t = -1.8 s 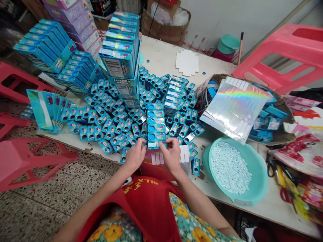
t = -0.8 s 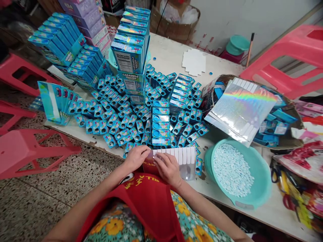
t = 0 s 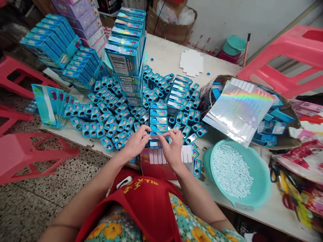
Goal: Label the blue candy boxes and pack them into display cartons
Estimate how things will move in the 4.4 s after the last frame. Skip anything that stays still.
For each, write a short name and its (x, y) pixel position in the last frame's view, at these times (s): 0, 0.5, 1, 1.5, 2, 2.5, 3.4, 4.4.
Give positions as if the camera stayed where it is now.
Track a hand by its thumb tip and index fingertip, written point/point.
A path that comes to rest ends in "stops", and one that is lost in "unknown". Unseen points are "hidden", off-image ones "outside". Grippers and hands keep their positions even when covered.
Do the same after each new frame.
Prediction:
holographic sticker strip: hidden hidden hidden (153, 163) (157, 126) stops
left hand: (149, 136)/(151, 133) (146, 138)/(148, 136) (145, 154)/(144, 160) (140, 147)/(141, 144) (148, 126)/(150, 121) (145, 138)/(143, 134) (143, 151)/(143, 157) (138, 145)/(140, 145)
right hand: (160, 135)/(162, 137) (167, 132)/(168, 130) (149, 161)/(146, 151) (158, 160)/(157, 162) (160, 126)/(161, 127) (170, 128)/(172, 126) (148, 165)/(144, 160) (158, 156)/(159, 159)

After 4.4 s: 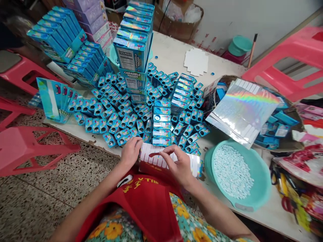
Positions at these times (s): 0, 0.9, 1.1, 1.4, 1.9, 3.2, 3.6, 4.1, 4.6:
holographic sticker sheet: (169, 163) (169, 157) (169, 157) (169, 157) (179, 167) outside (154, 201) (159, 171) (157, 163)
holographic sticker strip: (155, 155) (161, 114) (161, 117) (163, 117) hidden hidden hidden hidden hidden
left hand: (142, 141)/(143, 142) (152, 116)/(153, 114) (149, 120)/(151, 120) (149, 133)/(148, 133) (150, 147)/(147, 151) (174, 228)/(169, 218) (136, 172)/(137, 170) (141, 156)/(140, 150) (180, 159)/(177, 161)
right hand: (162, 153)/(163, 155) (166, 115)/(168, 115) (167, 114)/(170, 113) (182, 126)/(185, 123) (195, 176)/(199, 164) (184, 239)/(187, 228) (185, 186)/(183, 182) (184, 165)/(182, 162) (184, 164)/(182, 156)

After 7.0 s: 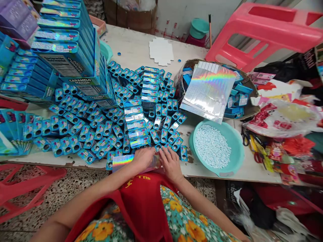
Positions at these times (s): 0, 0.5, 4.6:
display carton of blue candy boxes: (5, 55) hidden (140, 126)
left hand: (154, 153)/(154, 155) (156, 151)/(159, 149) unknown
right hand: (163, 160)/(157, 150) (170, 153)/(169, 154) (157, 127)/(153, 125)

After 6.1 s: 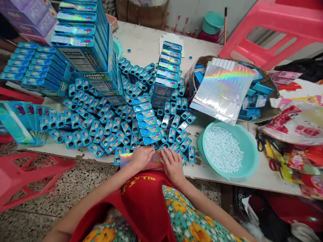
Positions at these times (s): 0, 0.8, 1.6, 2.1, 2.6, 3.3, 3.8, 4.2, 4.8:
holographic sticker strip: hidden (158, 159) (149, 146) (147, 140) (149, 138) (148, 139) (148, 139) (149, 139) (151, 139)
left hand: (154, 151)/(154, 153) (152, 158)/(156, 149) (141, 145)/(138, 132) (142, 143)/(144, 148) (136, 140)/(137, 138) (142, 141)/(143, 149) (142, 142)/(143, 149) (140, 145)/(141, 149) (157, 153)/(155, 156)
right hand: (163, 160)/(159, 151) (168, 158)/(169, 159) (156, 143)/(156, 145) (153, 138)/(154, 140) (157, 135)/(157, 136) (154, 137)/(154, 139) (154, 136)/(154, 135) (154, 134)/(159, 130) (160, 157)/(158, 150)

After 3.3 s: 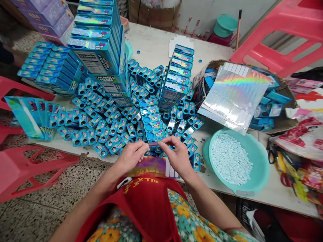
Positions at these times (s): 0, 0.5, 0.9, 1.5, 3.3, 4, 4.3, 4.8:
left hand: (148, 146)/(148, 154) (147, 145)/(148, 153) (145, 149)/(146, 153) (161, 158)/(159, 161) (146, 136)/(146, 133) (154, 156)/(151, 160) (153, 153)/(151, 158) (155, 159)/(155, 149)
right hand: (161, 142)/(161, 145) (160, 141)/(161, 140) (161, 139)/(165, 135) (164, 162)/(163, 155) (157, 133)/(160, 132) (160, 165)/(157, 155) (162, 168)/(159, 165) (159, 153)/(161, 155)

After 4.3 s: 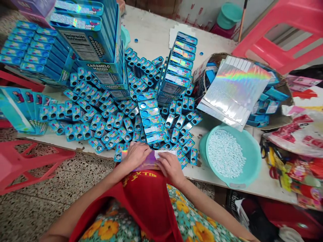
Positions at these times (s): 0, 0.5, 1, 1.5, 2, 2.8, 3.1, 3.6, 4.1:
holographic sticker strip: hidden (150, 150) (148, 129) (148, 121) (150, 120) (150, 120) (150, 120) hidden hidden
holographic sticker strip: hidden hidden hidden hidden hidden hidden (151, 156) (147, 120) (145, 111)
left hand: (151, 149)/(149, 153) (153, 155)/(153, 145) (141, 134)/(144, 129) (139, 122)/(140, 120) (137, 131)/(138, 133) (148, 149)/(147, 155) (143, 148)/(146, 150) (141, 123)/(145, 125) unknown
right hand: (159, 163)/(157, 160) (158, 149)/(160, 151) (152, 132)/(155, 134) (152, 120)/(153, 121) (164, 120)/(166, 118) (154, 162)/(152, 162) (159, 157)/(162, 158) (150, 119)/(152, 121) (151, 110)/(151, 111)

